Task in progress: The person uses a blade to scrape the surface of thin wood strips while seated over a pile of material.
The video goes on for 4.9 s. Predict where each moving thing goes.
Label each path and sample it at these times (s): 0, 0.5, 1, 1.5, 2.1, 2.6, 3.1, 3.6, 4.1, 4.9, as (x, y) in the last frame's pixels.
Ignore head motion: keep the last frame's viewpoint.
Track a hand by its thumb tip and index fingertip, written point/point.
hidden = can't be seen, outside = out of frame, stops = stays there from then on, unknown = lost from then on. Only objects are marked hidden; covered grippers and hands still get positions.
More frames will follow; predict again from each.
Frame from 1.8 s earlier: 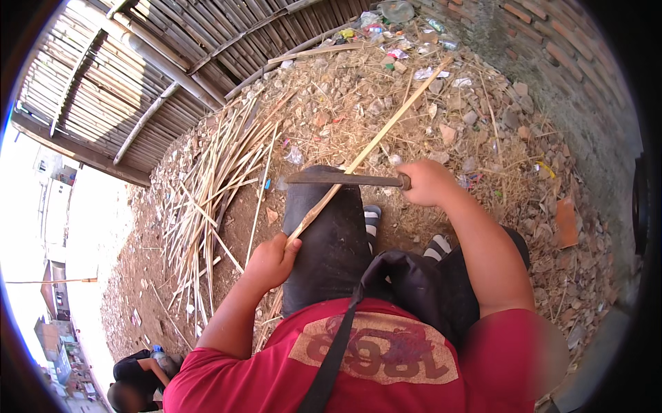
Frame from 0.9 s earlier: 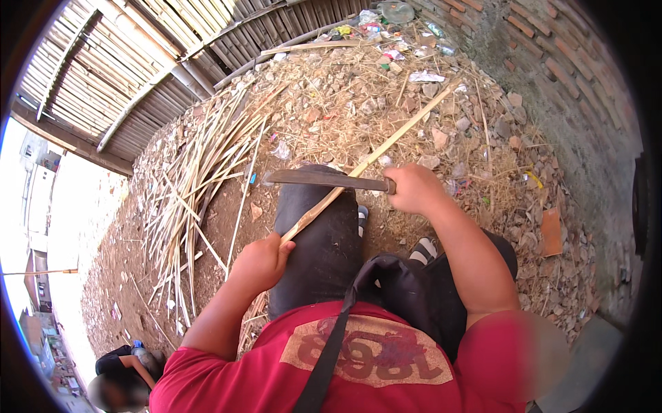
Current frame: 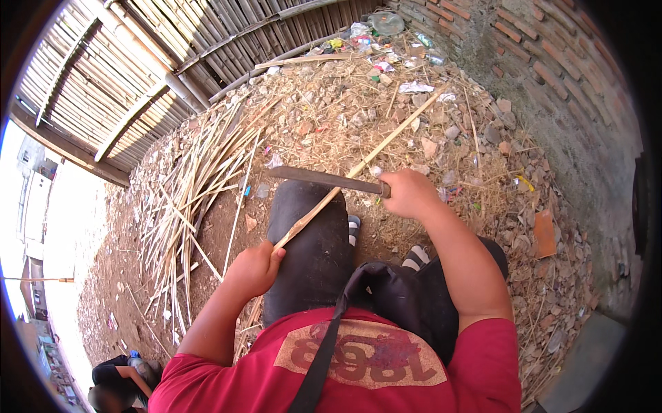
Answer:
machete with wooden handle: (336, 181) (376, 151) (358, 155) (364, 168) (391, 137) (357, 175) (375, 163) (436, 129) (450, 109) (438, 113)
tan bamboo strip with knot: (354, 170) (352, 179) (354, 172) (354, 183) (348, 183) (348, 188) (349, 187) (342, 197) (340, 191) (331, 142)
left hand: (282, 250)/(268, 257) (282, 246)/(269, 253) (273, 250)/(261, 259) (263, 261)/(251, 269) (256, 266)/(245, 272) (253, 268)/(243, 274) (255, 270)/(244, 275) (256, 263)/(244, 268) (242, 258)/(227, 259) (223, 118)/(205, 97)
right hand: (391, 197)/(390, 190) (414, 183)/(414, 179) (408, 188)/(408, 182) (414, 191)/(415, 186) (428, 175)/(427, 169) (417, 190)/(416, 184) (418, 195)/(419, 188) (446, 179)/(448, 172) (461, 160)/(465, 154) (436, 182)/(444, 177)

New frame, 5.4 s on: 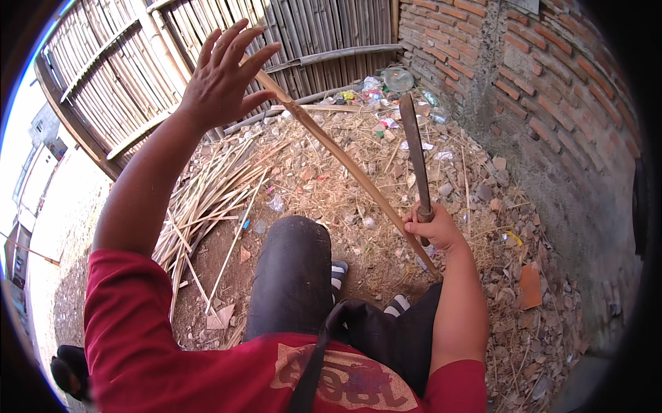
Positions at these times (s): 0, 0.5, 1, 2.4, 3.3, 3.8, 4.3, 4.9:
machete with wooden handle: (418, 165) (459, 156) (498, 157) (332, 215) (342, 214) (337, 214) (320, 239) (387, 183)
tan bamboo strip with knot: (341, 157) (384, 116) (405, 88) (322, 232) stops
left hand: (273, 92)/(276, 43) (414, 202)/(407, 179) (400, 119)/(399, 111) (258, 288)/(250, 300) (262, 283)/(253, 293) (259, 283)/(251, 294) (257, 281)/(247, 292) (252, 283)/(244, 293)
right hand: (405, 227)/(416, 223) (417, 210)/(428, 210) (458, 190)/(466, 202) (369, 244)/(373, 235) (376, 242)/(379, 236) (379, 236)/(383, 230) (370, 239)/(371, 232) (409, 224)/(410, 217)

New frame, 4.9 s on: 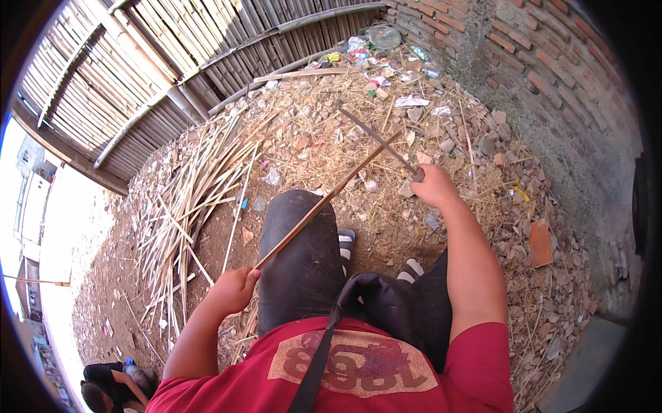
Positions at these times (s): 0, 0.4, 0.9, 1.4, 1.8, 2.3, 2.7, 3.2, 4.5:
machete with wooden handle: (385, 145) (356, 164) (371, 170) (392, 152) (449, 134) (447, 143) (499, 176) hidden (267, 124)
tan bamboo strip with knot: (323, 202) (321, 204) (327, 215) (321, 218) (269, 205) (188, 209) hidden hidden hidden
thin pale bamboo strip: (238, 210) (238, 210) (238, 210) (238, 210) (238, 210) (238, 210) (238, 210) (235, 219) (210, 219)
left hand: (257, 271)/(250, 282) (250, 272)/(241, 294) (255, 274)/(246, 297) (254, 279)/(247, 301) (224, 267)/(225, 284) (172, 241)/(167, 242) (235, 275)/(234, 281) (239, 272)/(230, 273) (280, 174)/(277, 172)
right hand: (414, 186)/(414, 179) (399, 195)/(399, 189) (410, 200)/(412, 194) (425, 189)/(428, 182) (451, 171)/(456, 172) (450, 180)/(456, 179) (510, 212)/(514, 209) (525, 293)/(529, 295) (259, 153)/(270, 156)

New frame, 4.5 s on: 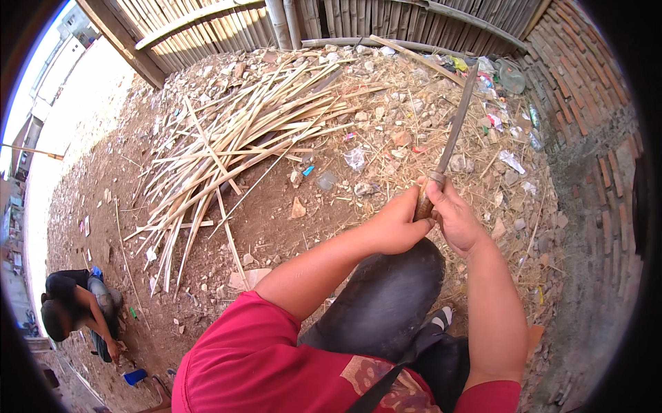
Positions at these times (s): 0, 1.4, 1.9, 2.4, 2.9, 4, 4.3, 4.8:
machete with wooden handle: (450, 145) hidden (214, 214) (230, 252) (364, 151) (536, 254) (534, 246) (539, 241)
wide bamboo strip with dark back: (277, 124) (277, 124) (276, 171) (308, 174) (308, 174) (300, 169) (289, 157) (269, 165)
thin pale bamboo strip: (265, 173) (265, 173) (282, 181) (293, 204) (404, 211) stops
left hand: (436, 218)/(422, 202) (231, 189)/(225, 188) (202, 225)/(200, 220) (222, 266)/(220, 259) (359, 218)/(348, 209) (302, 251)/(291, 248) (278, 239)/(267, 243) (214, 262)/(205, 269)
right hand: (433, 182)/(424, 178) (542, 345)/(545, 348) (539, 341)/(541, 340) (546, 331)/(550, 330) (488, 248)/(479, 242) (526, 286)/(526, 289) (524, 282)/(523, 286) (525, 281)/(524, 284)

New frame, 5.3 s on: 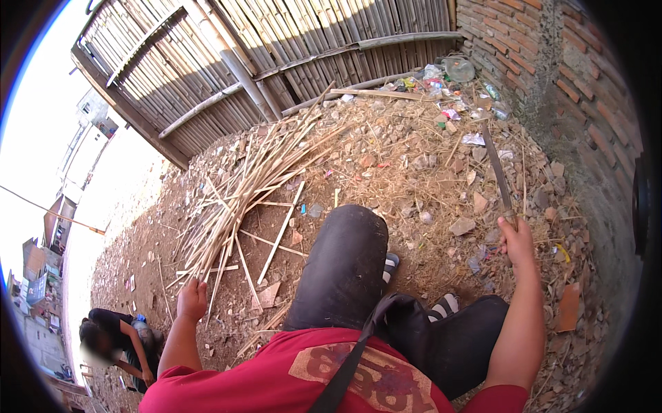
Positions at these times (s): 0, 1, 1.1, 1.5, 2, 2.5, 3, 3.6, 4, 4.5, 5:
machete with wooden handle: (501, 179) (408, 219) (406, 222) (405, 216) (402, 219) (427, 199) (433, 197) (447, 192) (433, 197) (386, 240) (399, 223)
wide bamboo strip with dark back: (253, 178) (418, 240) (415, 239) (422, 221) (418, 216) (419, 214) (420, 216) (423, 226) (429, 214) (422, 219) (420, 213)
left hand: (203, 284)/(199, 288) (303, 285)/(289, 285) (302, 287)/(289, 286) (306, 292)/(293, 297) (304, 288)/(293, 294) (304, 283)/(291, 289) (299, 282)/(287, 288) (304, 280)/(290, 286) (304, 283)/(293, 287) (306, 289)/(292, 289) (310, 287)/(295, 287)
right hand: (502, 218)/(502, 225) (443, 255)/(449, 237) (444, 256)/(449, 237) (445, 250)/(452, 231) (446, 247)/(453, 239) (457, 240)/(459, 233) (457, 239)/(462, 234) (464, 240)/(467, 234) (465, 240)/(470, 234) (443, 256)/(445, 250) (445, 252)/(447, 246)

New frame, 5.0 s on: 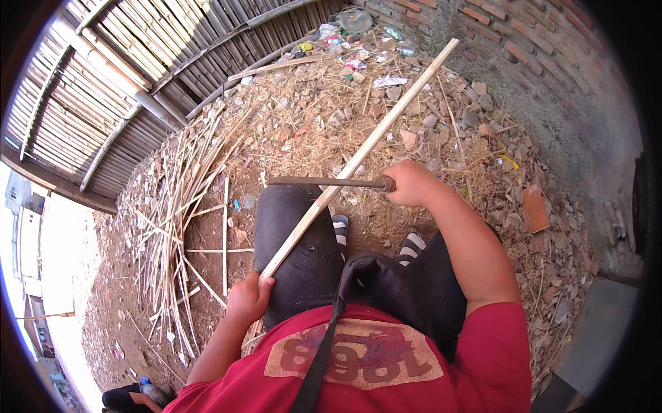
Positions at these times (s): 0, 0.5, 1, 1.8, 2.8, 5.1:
machete with wooden handle: (333, 182) (328, 194) (332, 179) (334, 180) (340, 164) (339, 171)
right hand: (392, 194)/(391, 188) (386, 197)/(382, 183) (385, 195)/(383, 180) (388, 192)/(385, 178) (392, 178)/(390, 169) (396, 179)/(399, 170)

